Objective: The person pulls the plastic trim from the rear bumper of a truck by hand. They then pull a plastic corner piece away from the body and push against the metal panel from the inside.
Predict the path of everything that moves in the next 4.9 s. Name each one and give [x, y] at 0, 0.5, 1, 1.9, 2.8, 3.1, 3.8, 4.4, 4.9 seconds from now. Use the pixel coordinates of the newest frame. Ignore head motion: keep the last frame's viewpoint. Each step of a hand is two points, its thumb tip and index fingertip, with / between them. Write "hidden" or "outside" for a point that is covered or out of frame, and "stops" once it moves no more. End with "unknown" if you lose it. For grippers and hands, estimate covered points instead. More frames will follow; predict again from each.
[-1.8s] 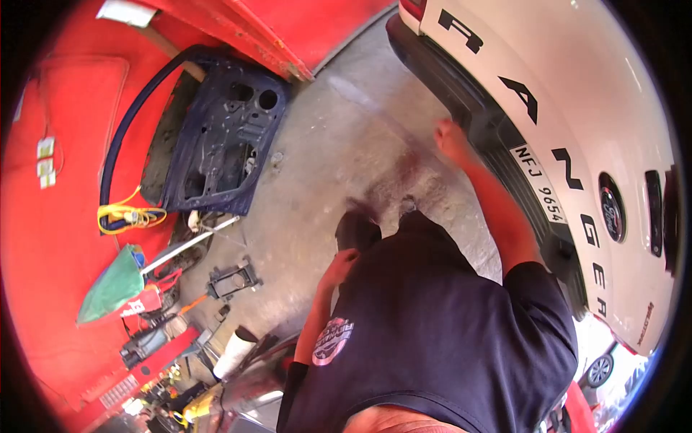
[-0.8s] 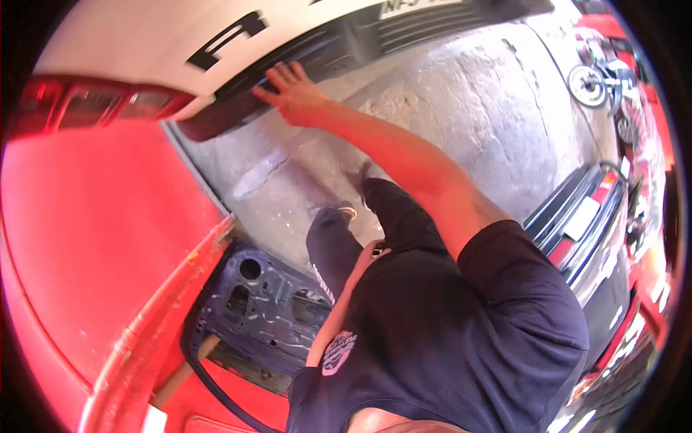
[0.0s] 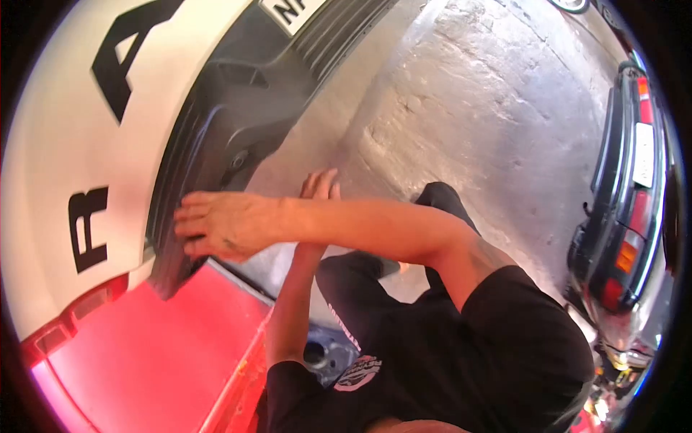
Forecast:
black ribbed plastic bumper trim: [330, 32] [345, 17] [346, 12] [351, 3] [348, 9] [346, 5] [339, 7] [344, 8] [339, 11]
left hand: [341, 188]/[337, 171] [351, 62]/[337, 43] [351, 59]/[343, 47] [365, 52]/[350, 32] [371, 40]/[354, 32] [372, 38]/[354, 30] [371, 38]/[353, 30] [369, 38]/[352, 30] [367, 43]/[352, 28]
right hand: [217, 247]/[186, 246] [371, 117]/[361, 112] [366, 131]/[354, 126] [369, 123]/[357, 116] [371, 104]/[361, 93] [379, 38]/[376, 25] [374, 37]/[373, 20] [365, 56]/[378, 33] [356, 71]/[371, 37]

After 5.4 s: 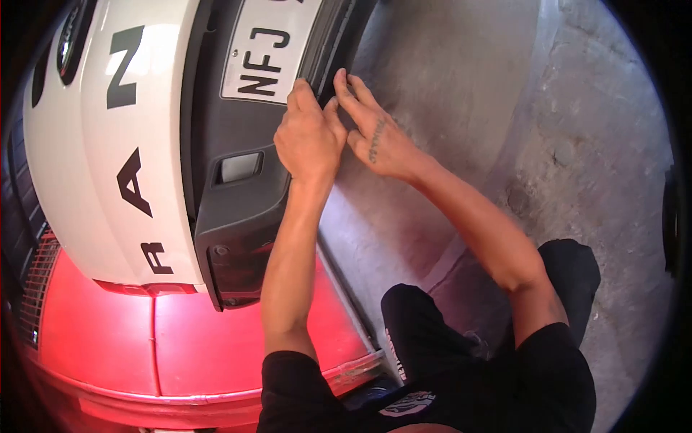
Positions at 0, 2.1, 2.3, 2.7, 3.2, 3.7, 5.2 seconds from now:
black ribbed plastic bumper trim: [318, 45] [311, 6] [315, 11] [322, 22] [330, 4] [321, 26] [296, 92]
left hand: [334, 96]/[299, 79] [340, 52]/[308, 46] unknown

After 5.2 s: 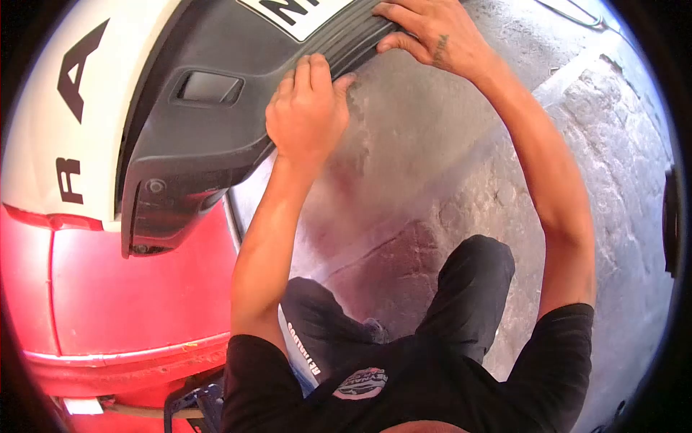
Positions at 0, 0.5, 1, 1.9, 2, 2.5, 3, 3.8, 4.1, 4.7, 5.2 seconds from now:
black ribbed plastic bumper trim: [346, 38] [313, 69] [304, 78] [287, 99] [285, 108] [299, 100] [292, 97] [287, 97] [266, 115] [252, 114] [294, 92]
left hand: [346, 79]/[317, 57] [318, 102]/[289, 79] [301, 117]/[279, 96] [280, 137]/[266, 118] [268, 155]/[256, 134] [289, 141]/[262, 119] [277, 139]/[260, 127] [264, 208]/[258, 199] [265, 173]/[284, 167] [269, 155]/[294, 157] [292, 129]/[269, 111]
right hand: [384, 47]/[387, 11] [340, 95]/[333, 53] [333, 95]/[325, 60] [321, 111]/[313, 75] [327, 111]/[318, 74] [331, 113]/[331, 70] [328, 107]/[324, 69] [319, 111]/[308, 63] [295, 138]/[284, 85] [273, 155]/[260, 114] [315, 117]/[314, 65]

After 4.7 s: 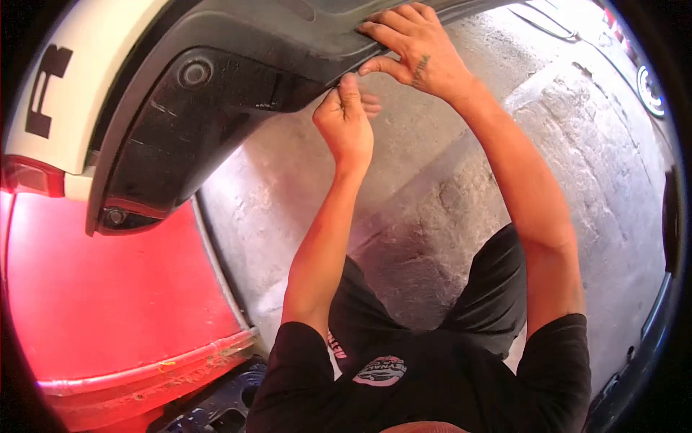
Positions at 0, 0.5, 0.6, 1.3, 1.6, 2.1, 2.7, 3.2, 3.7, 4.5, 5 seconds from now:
black ribbed plastic bumper trim: [351, 27] [403, 20] [403, 20] [425, 17] [424, 13] [430, 10] outside outside outside [450, 1] hidden
left hand: [356, 75]/[369, 90] [381, 58]/[368, 30] [382, 54]/[368, 30] [419, 44]/[391, 25] [420, 37]/[389, 26] [416, 48]/[398, 20] [427, 39]/[406, 6] [419, 39]/[399, 13] [437, 32]/[419, 3] [434, 32]/[416, 4] unknown
right hand: [370, 71]/[370, 26] [422, 46]/[432, 5] [420, 45]/[429, 8] [462, 63]/[475, 44] [419, 77]/[444, 43] [430, 72]/[450, 40] [483, 60]/[481, 47] [536, 56]/[534, 50] outside [465, 70]/[463, 57] unknown

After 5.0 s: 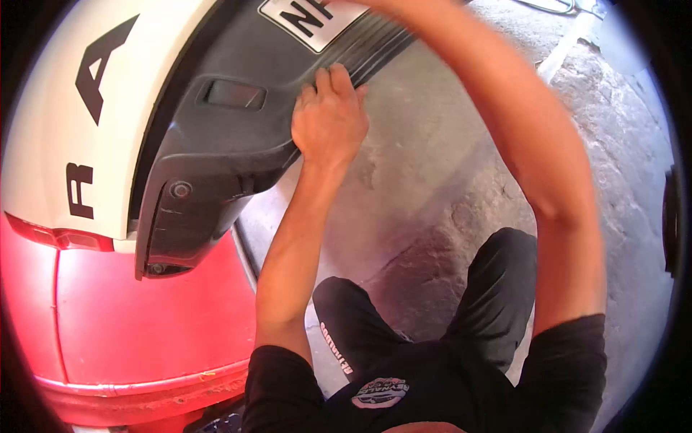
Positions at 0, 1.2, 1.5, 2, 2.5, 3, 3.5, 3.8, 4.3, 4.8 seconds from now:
black ribbed plastic bumper trim: hidden [328, 79] [329, 80] [326, 91] [319, 95] [311, 82] [305, 75] [290, 93] [285, 101] [292, 102]

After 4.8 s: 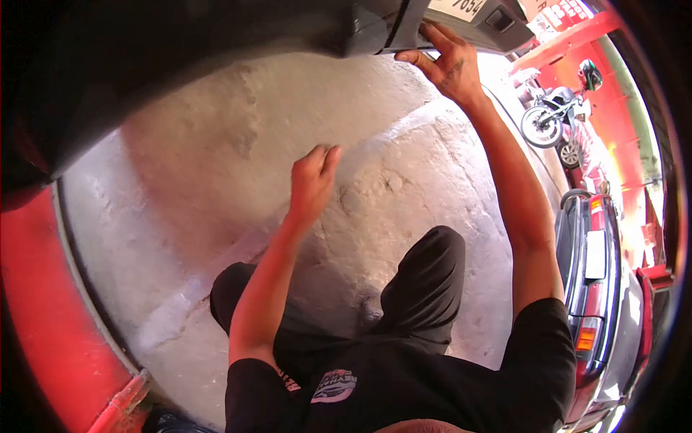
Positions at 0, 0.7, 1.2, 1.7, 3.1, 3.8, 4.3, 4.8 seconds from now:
black ribbed plastic bumper trim: [449, 24] [419, 23] [347, 25] [373, 13] [385, 34] [409, 34] [451, 22] [458, 26]
left hand: [342, 149]/[335, 151] [394, 48]/[393, 59] [419, 64]/[439, 46] [384, 67]/[413, 27] outside outside unknown
right hand: [398, 55]/[419, 25] [404, 50]/[418, 18] [415, 61]/[440, 30] [360, 104]/[364, 75] [418, 50]/[407, 24] [419, 51]/[407, 30] [421, 58]/[414, 56] [428, 54]/[424, 19]

